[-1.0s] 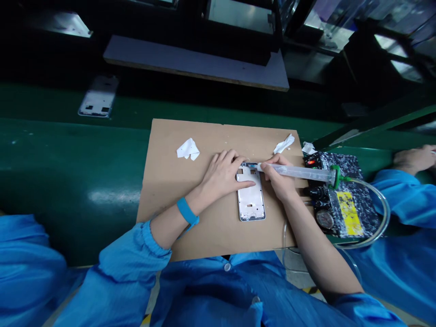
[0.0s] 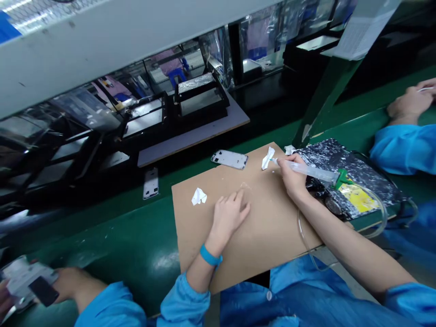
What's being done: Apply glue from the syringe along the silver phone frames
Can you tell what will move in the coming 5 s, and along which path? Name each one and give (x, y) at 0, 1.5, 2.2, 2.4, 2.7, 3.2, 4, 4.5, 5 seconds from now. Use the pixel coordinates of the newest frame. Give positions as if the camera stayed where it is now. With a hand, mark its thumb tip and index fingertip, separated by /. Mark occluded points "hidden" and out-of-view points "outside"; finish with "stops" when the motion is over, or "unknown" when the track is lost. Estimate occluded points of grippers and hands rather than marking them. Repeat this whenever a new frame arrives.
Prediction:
clear glue syringe with green cap: hidden (281, 187) (287, 182) (286, 183) (281, 182) (282, 182) (282, 181) (279, 169) (298, 175)
silver phone frame: (230, 159) (278, 126) stops
silver phone frame: (151, 183) (151, 183) (151, 183) (151, 183) (151, 183) (164, 172) (174, 163) (236, 190) (269, 215)
crumpled white tissue: (199, 197) (236, 196) (216, 194) (194, 196) (193, 191) stops
left hand: (246, 203)/(243, 192) (236, 192)/(238, 196) (214, 190)/(219, 193) (190, 193)/(194, 192) (188, 178)/(170, 176) (171, 173)/(169, 157) (171, 181)/(163, 169) (201, 182)/(217, 174) (249, 198)/(244, 184)

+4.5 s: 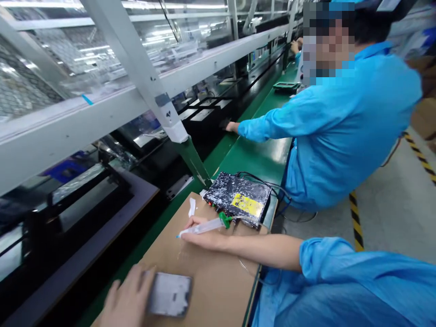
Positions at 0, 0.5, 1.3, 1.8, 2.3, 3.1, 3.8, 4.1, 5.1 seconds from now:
clear glue syringe with green cap: (205, 227) (218, 225) (221, 241) (220, 241) (220, 241) (218, 241) (219, 238) stops
silver phone frame: (168, 294) (216, 290) (221, 285) stops
left hand: (131, 311)/(154, 277) (198, 277)/(188, 264) (213, 272)/(199, 271) stops
right hand: (177, 238)/(186, 233) (191, 243)/(198, 239) (199, 266)/(210, 256) (200, 267)/(208, 256) (200, 266)/(208, 257) (197, 266)/(208, 256) (199, 263)/(209, 253) stops

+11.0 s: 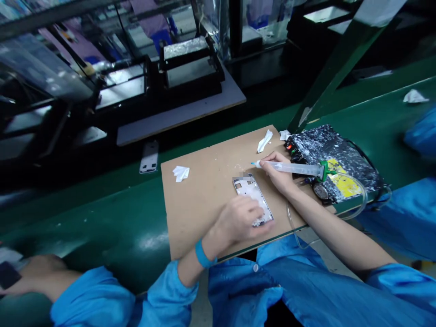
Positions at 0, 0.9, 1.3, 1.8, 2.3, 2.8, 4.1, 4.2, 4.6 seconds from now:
clear glue syringe with green cap: (292, 168) (291, 171) (290, 171) (289, 171) (290, 173) (302, 169) (277, 176) stops
silver phone frame: (253, 200) (242, 119) stops
silver phone frame: (149, 156) (149, 156) (164, 146) (163, 146) (179, 149) (242, 191) (256, 199) stops
crumpled white tissue: (181, 174) (169, 166) (162, 173) stops
left hand: (270, 223)/(256, 219) (167, 160)/(151, 157) (167, 153)/(149, 151) (163, 161)/(153, 144) (170, 165)/(170, 142) (226, 187)/(222, 171) (253, 193)/(239, 171) stops
right hand: (259, 161)/(264, 165) (258, 161)/(262, 165) (258, 161)/(262, 165) (259, 161)/(262, 165) (259, 162)/(262, 165) (271, 153)/(274, 157) (244, 179)/(252, 177) stops

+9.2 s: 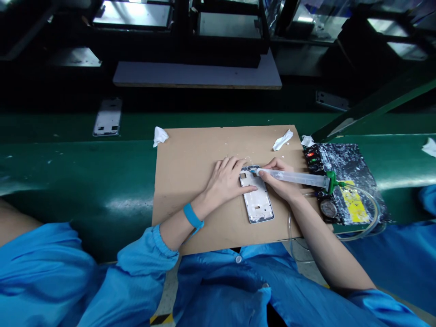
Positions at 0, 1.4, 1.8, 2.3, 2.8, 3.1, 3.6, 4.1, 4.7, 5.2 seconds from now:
silver phone frame: (108, 117) (108, 117) (108, 117) (108, 117) (108, 117) (108, 117) (108, 117) (108, 117) (180, 110) (196, 109)
left hand: (255, 187)/(247, 163) (255, 189)/(247, 162) (256, 188)/(248, 162) (255, 189)/(248, 162) (256, 189)/(248, 162) (256, 189)/(248, 162) (255, 189)/(247, 162) (249, 181)/(239, 155) (187, 120)/(164, 108) (187, 119)/(196, 104)
right hand: (257, 171)/(265, 174) (255, 172)/(262, 172) (255, 171)/(261, 171) (255, 172)/(261, 171) (255, 172)/(262, 172) (255, 172)/(262, 172) (255, 172)/(262, 173) (266, 164)/(270, 167) (276, 158)/(274, 162) (276, 159)/(271, 165)

